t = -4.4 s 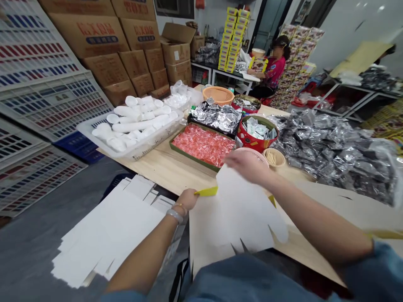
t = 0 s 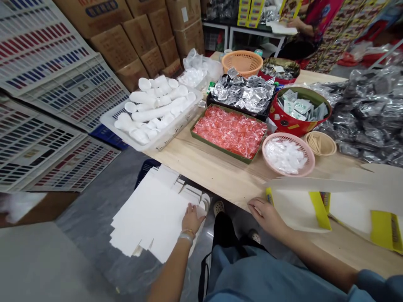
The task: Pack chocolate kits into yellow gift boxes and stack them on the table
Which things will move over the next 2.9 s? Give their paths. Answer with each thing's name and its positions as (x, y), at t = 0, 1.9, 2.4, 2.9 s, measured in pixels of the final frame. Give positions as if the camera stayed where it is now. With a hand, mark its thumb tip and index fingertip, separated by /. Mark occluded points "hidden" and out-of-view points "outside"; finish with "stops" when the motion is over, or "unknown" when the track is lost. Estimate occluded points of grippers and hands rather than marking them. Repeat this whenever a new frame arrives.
yellow and white cardboard gift box blank: (156, 214) (219, 212) (260, 261) (266, 257)
right hand: (251, 206)/(247, 209) (212, 157)/(207, 161) unknown

